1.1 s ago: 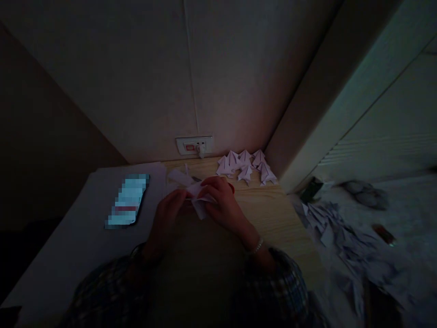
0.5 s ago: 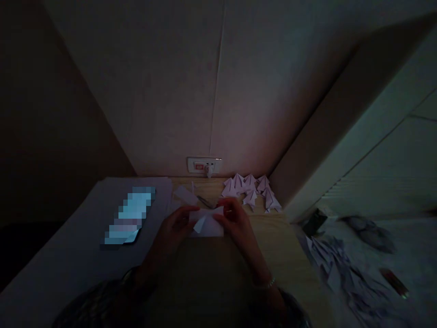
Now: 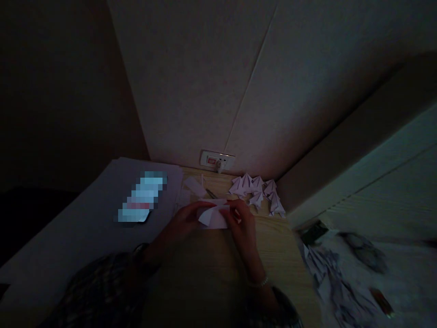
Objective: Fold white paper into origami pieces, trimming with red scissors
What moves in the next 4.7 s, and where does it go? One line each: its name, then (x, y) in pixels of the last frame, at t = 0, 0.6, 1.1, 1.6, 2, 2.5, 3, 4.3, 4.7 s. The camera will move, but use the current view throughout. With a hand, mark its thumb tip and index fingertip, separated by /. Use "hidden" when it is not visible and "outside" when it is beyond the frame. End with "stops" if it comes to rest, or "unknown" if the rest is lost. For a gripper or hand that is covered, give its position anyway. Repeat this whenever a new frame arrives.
small white paper sheet: (214, 215) (207, 211) (207, 203) (210, 207) (214, 211) (208, 218) (205, 213) (208, 202) (206, 202)
left hand: (208, 222)/(213, 206) (204, 214)/(211, 205) (204, 209)/(208, 202) (202, 216)/(213, 204) (206, 218)/(212, 200) (206, 224)/(216, 210) unknown
right hand: (223, 209)/(223, 210) (220, 211)/(217, 210) (217, 211)/(215, 208) (215, 211)/(215, 211) (222, 212)/(220, 217) (216, 219)/(212, 217) (218, 222)/(207, 217) (212, 219)/(208, 209) (213, 217)/(208, 207)

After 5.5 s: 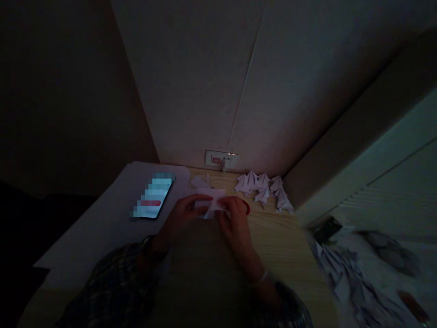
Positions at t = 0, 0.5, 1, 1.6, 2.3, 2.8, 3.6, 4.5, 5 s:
right hand: (219, 213)/(216, 205) (222, 207)/(220, 208) (217, 212)/(214, 206) (217, 209)/(216, 208) (222, 215)/(215, 204) (218, 216)/(208, 204) (220, 216)/(210, 201) (220, 211)/(216, 208) (232, 203)/(230, 208)

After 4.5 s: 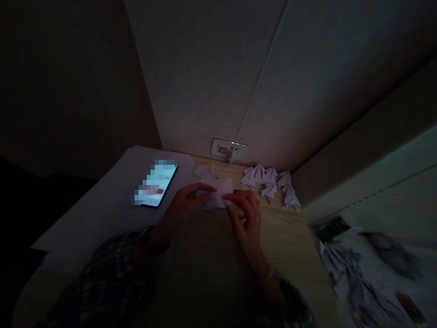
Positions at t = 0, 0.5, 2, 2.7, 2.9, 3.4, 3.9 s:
small white paper sheet: (217, 193) (223, 194) (220, 202) (221, 205) (222, 209) (219, 207) (219, 210)
left hand: (214, 195)/(216, 192) (220, 201)/(223, 190) (217, 197)/(216, 196) (214, 194)/(216, 197) (208, 196)/(216, 201) (216, 200)/(219, 194) (214, 201)/(216, 206)
right hand: (227, 203)/(223, 200) (240, 196)/(238, 201) unknown

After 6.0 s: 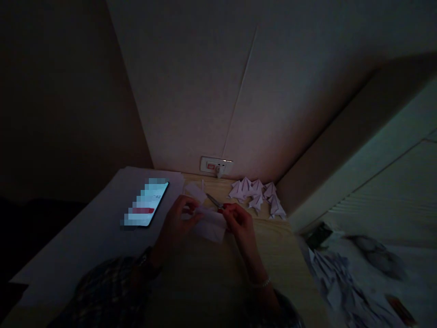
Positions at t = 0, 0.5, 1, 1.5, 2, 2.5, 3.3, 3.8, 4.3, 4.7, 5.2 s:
small white paper sheet: (210, 225) (208, 223) (205, 220) (206, 221) (203, 210) (208, 221) (206, 211) (203, 204) (205, 210) (207, 211) (206, 208)
left hand: (201, 212)/(196, 208) (201, 210)/(201, 212) (200, 208)/(201, 206) (201, 208)/(203, 203) (195, 203)/(191, 201) (207, 217)/(206, 208) (204, 211)/(204, 205) (195, 203)/(193, 186) (201, 208)/(194, 199) (204, 211)/(200, 208) (204, 213)/(201, 205)
right hand: (223, 209)/(224, 216) (228, 209)/(228, 211) (218, 213)/(214, 215) (222, 210)/(221, 219) (217, 212)/(216, 219) (216, 215)/(214, 209) (216, 214)/(213, 221) (212, 216)/(214, 207) (217, 212)/(211, 212) (219, 211)/(220, 209) (220, 214)/(217, 215)

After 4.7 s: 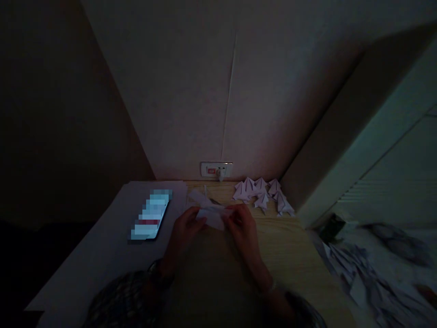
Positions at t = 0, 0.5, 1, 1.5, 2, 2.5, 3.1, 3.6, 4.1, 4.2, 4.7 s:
small white paper sheet: (212, 217) (211, 214) (210, 217) (217, 213) (209, 209) (212, 212) (210, 221) (205, 231) (209, 236) (212, 236) (214, 211)
left hand: (209, 217)/(206, 214) (210, 219)/(206, 211) (204, 218)/(207, 214) (211, 220)/(209, 211) (199, 208)/(201, 199) (205, 214)/(205, 201) (204, 215)/(204, 217) (203, 213)/(202, 216) (210, 219)/(208, 222) (212, 221)/(209, 224) (196, 205)/(199, 208)
right hand: (225, 216)/(225, 213) (226, 219)/(223, 220) (229, 221)/(217, 219) (226, 213)/(229, 222) (224, 219)/(217, 224) (222, 217)/(220, 212) (223, 217)/(222, 219) (217, 224)/(218, 211) (220, 219)/(222, 227) (221, 219)/(222, 227) (226, 219)/(218, 219)

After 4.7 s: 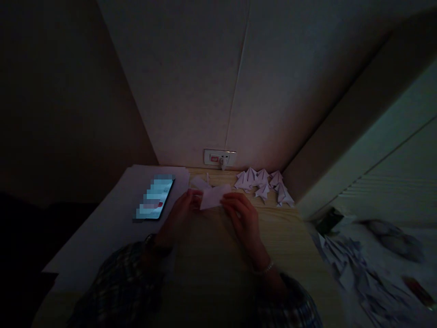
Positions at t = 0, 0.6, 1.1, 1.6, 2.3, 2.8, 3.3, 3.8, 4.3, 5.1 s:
small white paper sheet: (215, 197) (215, 213) (214, 214) (214, 217) (208, 214) (211, 211) (211, 211) (209, 212) (212, 218) (212, 235)
left hand: (198, 190)/(201, 194) (210, 202)/(206, 205) (213, 205)/(209, 205) (212, 206)/(204, 212) (209, 203)/(206, 197) (212, 205)/(210, 204) (207, 201)/(201, 200) (201, 195)/(200, 201) (209, 203)/(207, 209) (217, 216)/(216, 222)
right hand: (226, 204)/(219, 204) (223, 201)/(225, 210) (221, 203)/(225, 208) (220, 205)/(221, 209) (219, 206)/(221, 214) (223, 202)/(228, 215) (223, 202)/(228, 216) (222, 203)/(227, 217) (223, 203)/(225, 204) (215, 210)/(217, 215)

